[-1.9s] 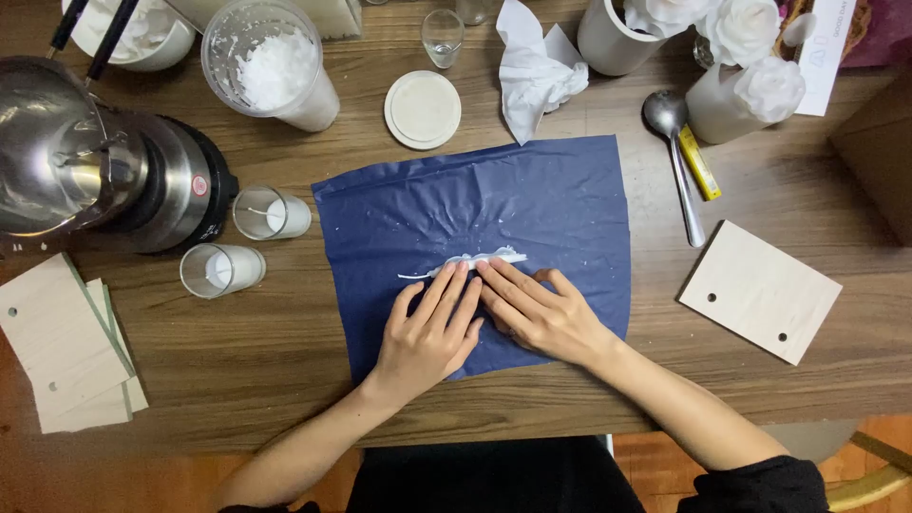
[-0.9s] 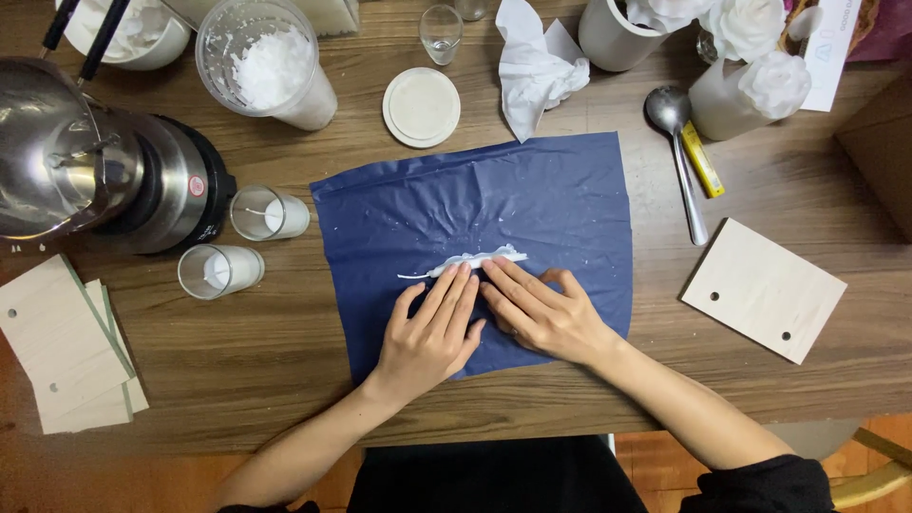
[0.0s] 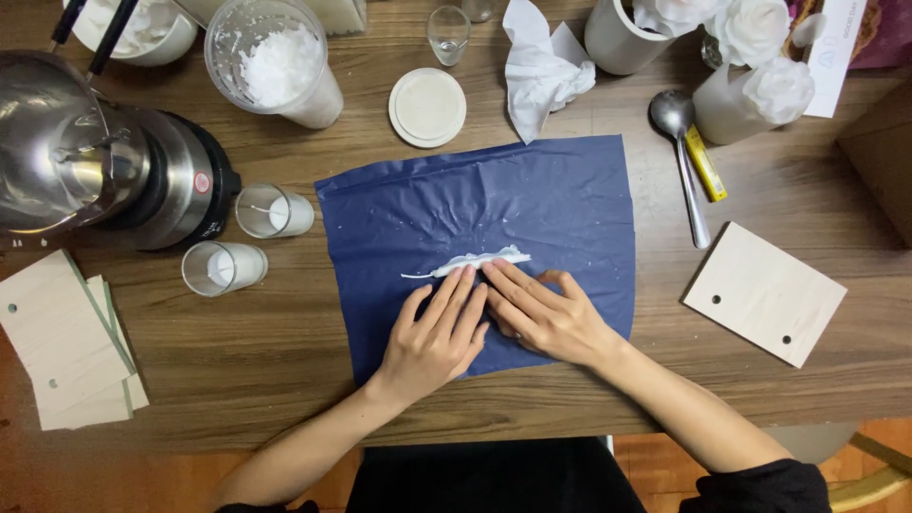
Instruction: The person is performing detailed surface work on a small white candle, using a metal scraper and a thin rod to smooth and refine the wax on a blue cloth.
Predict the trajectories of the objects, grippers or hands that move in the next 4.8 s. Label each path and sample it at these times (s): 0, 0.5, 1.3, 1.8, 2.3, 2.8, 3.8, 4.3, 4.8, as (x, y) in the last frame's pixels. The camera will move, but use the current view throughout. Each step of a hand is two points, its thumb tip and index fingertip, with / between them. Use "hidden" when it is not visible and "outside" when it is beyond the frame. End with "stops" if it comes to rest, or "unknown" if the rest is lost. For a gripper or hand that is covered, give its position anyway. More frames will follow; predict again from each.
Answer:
right hand: (508, 310)/(485, 293) (496, 299)/(487, 291) (495, 298)/(488, 290) (499, 304)/(483, 288) (494, 302)/(484, 289) (494, 307)/(482, 287) (532, 298)/(512, 284) (529, 296)/(512, 282) (525, 300)/(505, 285)

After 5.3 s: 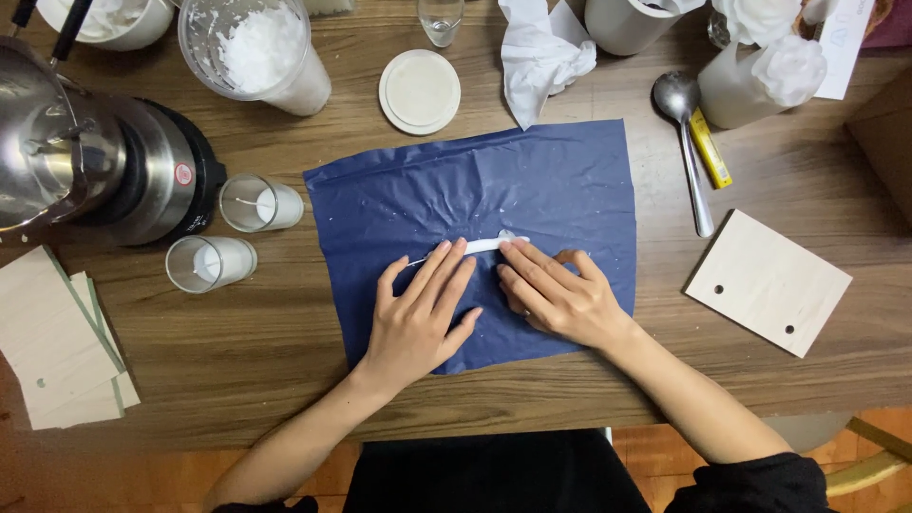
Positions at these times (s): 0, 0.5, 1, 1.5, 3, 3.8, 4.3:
left hand: (479, 303)/(478, 260) (486, 311)/(485, 269) stops
right hand: (522, 283)/(502, 273) (515, 290)/(495, 277) (510, 291)/(495, 280) (509, 286)/(492, 275) (508, 288)/(493, 270) (508, 282)/(495, 271) (483, 301)/(474, 262)

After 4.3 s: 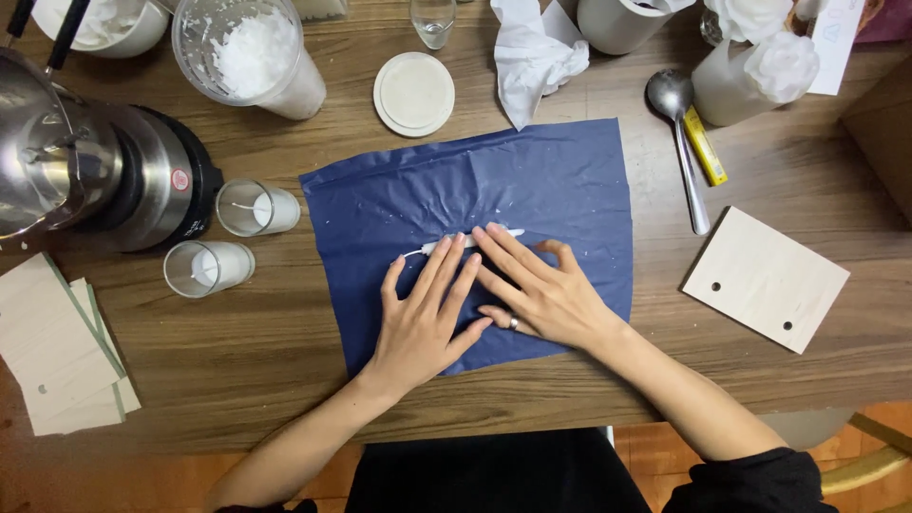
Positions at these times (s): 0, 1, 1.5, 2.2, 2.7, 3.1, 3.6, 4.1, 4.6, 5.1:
right hand: (480, 301)/(471, 263) (497, 288)/(495, 263) (492, 288)/(489, 266) (494, 289)/(489, 269) (495, 283)/(492, 263) (494, 283)/(491, 264) (492, 282)/(492, 262) (493, 281)/(491, 256) (499, 281)/(498, 261) (491, 275)/(491, 249)

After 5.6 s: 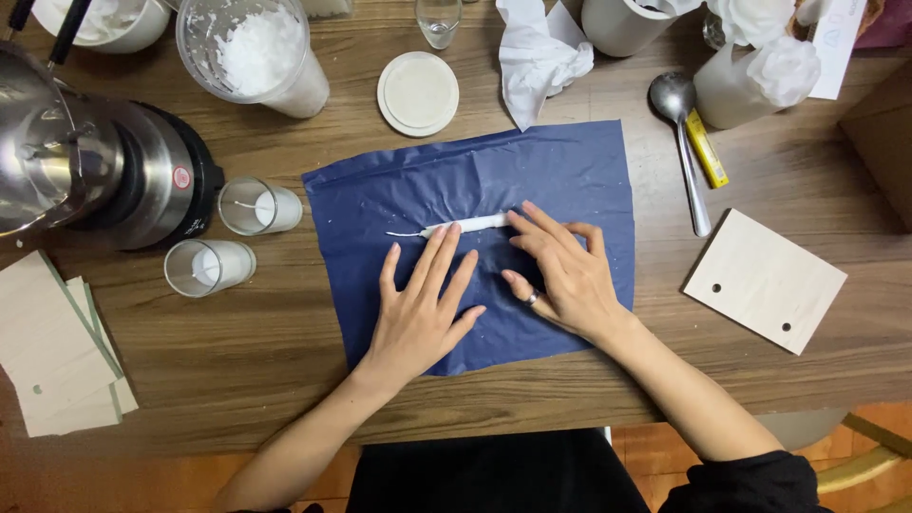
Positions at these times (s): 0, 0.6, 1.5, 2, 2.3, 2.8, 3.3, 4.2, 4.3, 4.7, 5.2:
small white candle with wick: (472, 224) (470, 223) (469, 206) (470, 183) (470, 182) (474, 258) (471, 231) (478, 259) (479, 258) (476, 234) (474, 224)
left hand: (485, 303)/(477, 253) (484, 301)/(481, 246) (487, 282)/(466, 214) (473, 230)/(450, 170) (453, 197)/(448, 175) (470, 284)/(465, 245) (511, 325)/(466, 213) (510, 384)/(469, 264) (510, 374)/(470, 261) (528, 315)/(505, 213) (528, 285)/(498, 192)
right hand: (503, 270)/(512, 242) (497, 270)/(507, 248) (488, 257)/(491, 216) (518, 189)/(522, 156) (493, 195)/(499, 172) (512, 256)/(507, 245) (473, 269)/(479, 204) (487, 307)/(490, 270) (500, 296)/(510, 296) (518, 270)/(521, 278) (537, 214)/(535, 207)

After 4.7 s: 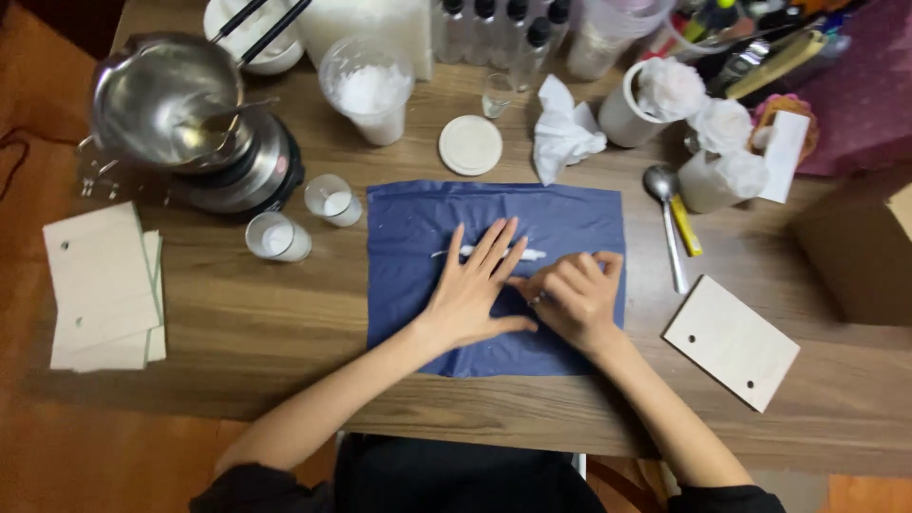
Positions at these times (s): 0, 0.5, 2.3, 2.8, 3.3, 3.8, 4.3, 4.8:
left hand: (533, 331)/(527, 240) (537, 304)/(524, 224) unknown
right hand: (532, 286)/(535, 291) (553, 243)/(552, 238) (545, 261)/(545, 245) (532, 282)/(529, 263) (467, 332)/(489, 251) (464, 295)/(481, 220) (466, 335)/(481, 253) (460, 298)/(479, 221)

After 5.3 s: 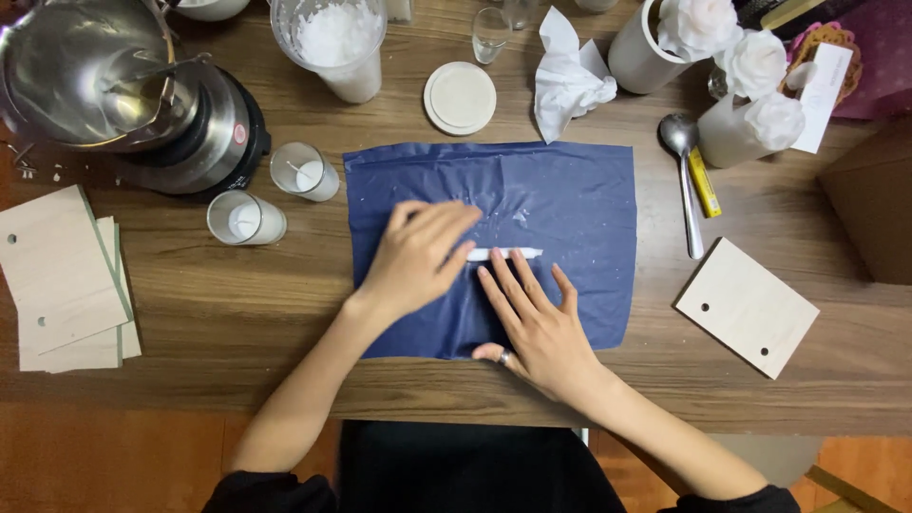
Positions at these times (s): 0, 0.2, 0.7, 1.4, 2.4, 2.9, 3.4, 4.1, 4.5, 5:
small white candle with wick: (499, 254) (499, 244) (492, 219) (492, 254) (492, 226) (495, 254) (488, 219) (488, 233) (487, 218) (495, 241)
left hand: (471, 245)/(481, 214) (484, 254)/(499, 226) (474, 239)/(478, 196) (476, 261)/(477, 247) (505, 277)/(487, 193) (500, 329)/(489, 250) (504, 260)/(474, 176) (490, 270)/(476, 202) (493, 245)/(475, 173) (502, 248)/(493, 231)
right hand: (469, 361)/(478, 270) (465, 339)/(480, 254) (458, 284)/(477, 198) (513, 282)/(517, 247) (481, 296)/(508, 200) (487, 347)/(510, 252) (478, 279)/(512, 189) (482, 310)/(514, 215) (481, 279)/(516, 184) (525, 251)/(538, 189)

